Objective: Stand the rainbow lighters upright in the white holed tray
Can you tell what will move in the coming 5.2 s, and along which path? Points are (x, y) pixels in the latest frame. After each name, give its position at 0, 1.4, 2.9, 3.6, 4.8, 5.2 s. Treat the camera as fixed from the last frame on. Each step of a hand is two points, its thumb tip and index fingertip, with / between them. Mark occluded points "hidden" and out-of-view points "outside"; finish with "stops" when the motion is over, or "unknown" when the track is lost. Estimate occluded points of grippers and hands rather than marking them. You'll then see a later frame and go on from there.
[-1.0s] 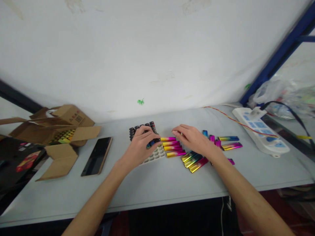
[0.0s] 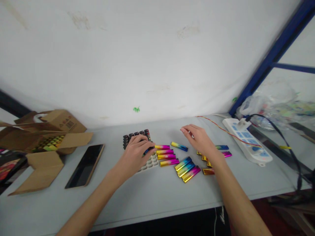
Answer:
blue-gold lighter: (179, 146) (179, 146) (160, 146) (158, 155) (146, 160) (126, 163)
left hand: (155, 149)/(155, 147) (131, 132)/(133, 136) (152, 152)/(156, 153) (160, 163)/(156, 159) (150, 151)/(152, 159) (125, 163)/(127, 160)
right hand: (182, 129)/(181, 133) (149, 171)/(154, 159) (160, 150)/(157, 138) (173, 136)/(172, 137) (172, 139)/(173, 141) (172, 141)/(172, 143)

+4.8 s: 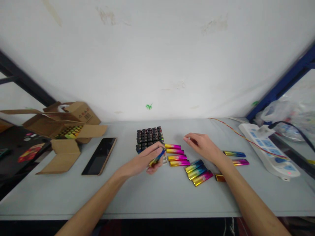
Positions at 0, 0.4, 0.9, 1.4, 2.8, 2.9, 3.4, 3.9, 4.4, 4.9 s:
blue-gold lighter: (157, 157) (139, 158) (139, 157) stops
blue-gold lighter: (194, 166) (194, 166) (194, 166) (194, 166) (170, 147) (169, 148) (169, 154) (169, 155) (166, 154) (139, 154)
left hand: (163, 149)/(164, 157) (138, 158)/(140, 155) (139, 159)/(141, 154) (140, 160)/(141, 151) (174, 135)/(175, 152) (172, 137)/(172, 155) (172, 146)/(169, 160) (173, 148)/(170, 160) (171, 145)/(170, 159) (140, 156)/(141, 152)
right hand: (185, 139)/(184, 141) (184, 141)/(183, 143) (185, 140)/(184, 143) (210, 125)/(208, 128) (182, 137)/(179, 123) (186, 128)/(185, 119) (185, 136)/(183, 131) (186, 136)/(184, 131) (187, 136)/(184, 134) (185, 139)/(183, 135)

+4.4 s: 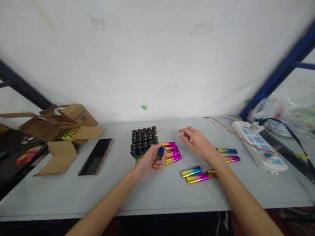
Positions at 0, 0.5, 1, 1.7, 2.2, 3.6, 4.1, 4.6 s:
blue-gold lighter: (160, 153) (133, 153) (137, 155) (139, 154) stops
blue-gold lighter: (204, 148) (204, 148) (204, 148) (204, 148) (199, 143) (167, 153) stops
left hand: (164, 144)/(163, 157) (133, 155)/(135, 152) (140, 155)/(141, 150) (139, 155)/(142, 148) (169, 159)/(173, 161) (174, 155)/(174, 155) (168, 145)/(166, 160) (169, 144)/(169, 158)
right hand: (180, 135)/(178, 133) (179, 138)/(177, 135) (182, 135)/(180, 131) (205, 131)/(206, 130) (193, 137)/(195, 138) (181, 131)/(180, 137) stops

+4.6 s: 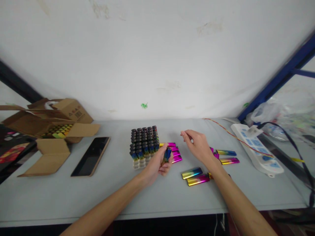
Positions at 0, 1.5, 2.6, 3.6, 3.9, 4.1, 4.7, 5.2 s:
blue-gold lighter: (167, 155) (143, 154) (145, 152) hidden hidden hidden hidden hidden
blue-gold lighter: (192, 173) (192, 173) (192, 170) (173, 156) (166, 155) (161, 153) (162, 159) (155, 157)
left hand: (170, 145)/(170, 159) (148, 155)/(149, 151) (191, 176)/(196, 172) (180, 159)/(177, 166) (172, 154)/(171, 156) (163, 144)/(166, 156) (166, 153)/(163, 165) (156, 148)/(160, 154)
right hand: (182, 133)/(182, 139) (188, 130)/(188, 137) (232, 185)/(229, 174) (174, 150)/(173, 149) (179, 127)/(177, 126) (183, 131)/(181, 129) (183, 133)/(181, 132) (185, 132)/(183, 132)

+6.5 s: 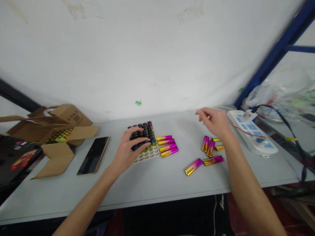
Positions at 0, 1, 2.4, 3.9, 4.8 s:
blue-gold lighter: (146, 144) (140, 149) hidden hidden hidden
blue-gold lighter: (219, 139) (217, 131) (159, 150) (151, 143) (153, 142)
pink-gold lighter: (214, 161) (214, 161) (214, 161) (214, 161) (207, 158)
left hand: (149, 144)/(150, 141) (138, 149)/(142, 144) (162, 142)/(160, 157) (156, 144)/(156, 141) (191, 169)/(190, 147)
right hand: (200, 111)/(198, 117) (215, 134)/(215, 133) (175, 132)/(171, 127) (180, 127)/(178, 128) (203, 156)/(203, 140)

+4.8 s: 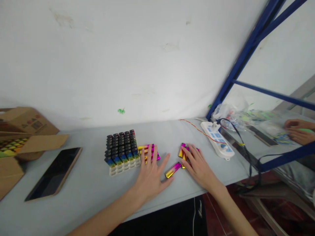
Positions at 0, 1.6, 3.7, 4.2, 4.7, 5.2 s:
white holed tray: (123, 153) hidden hidden (136, 144) stops
pink-gold lighter: (146, 147) (153, 143) hidden hidden hidden hidden
pink-gold lighter: (148, 151) (154, 147) hidden hidden hidden hidden
pink-gold lighter: (186, 165) (172, 161) stops
pink-gold lighter: hidden (158, 135) (153, 138) (148, 142) (141, 154) (136, 158)
right hand: (183, 163)/(183, 148) (155, 144)/(153, 138) (150, 136)/(149, 137) (146, 138)/(148, 137) (153, 129)/(150, 132) (162, 131)/(161, 133)

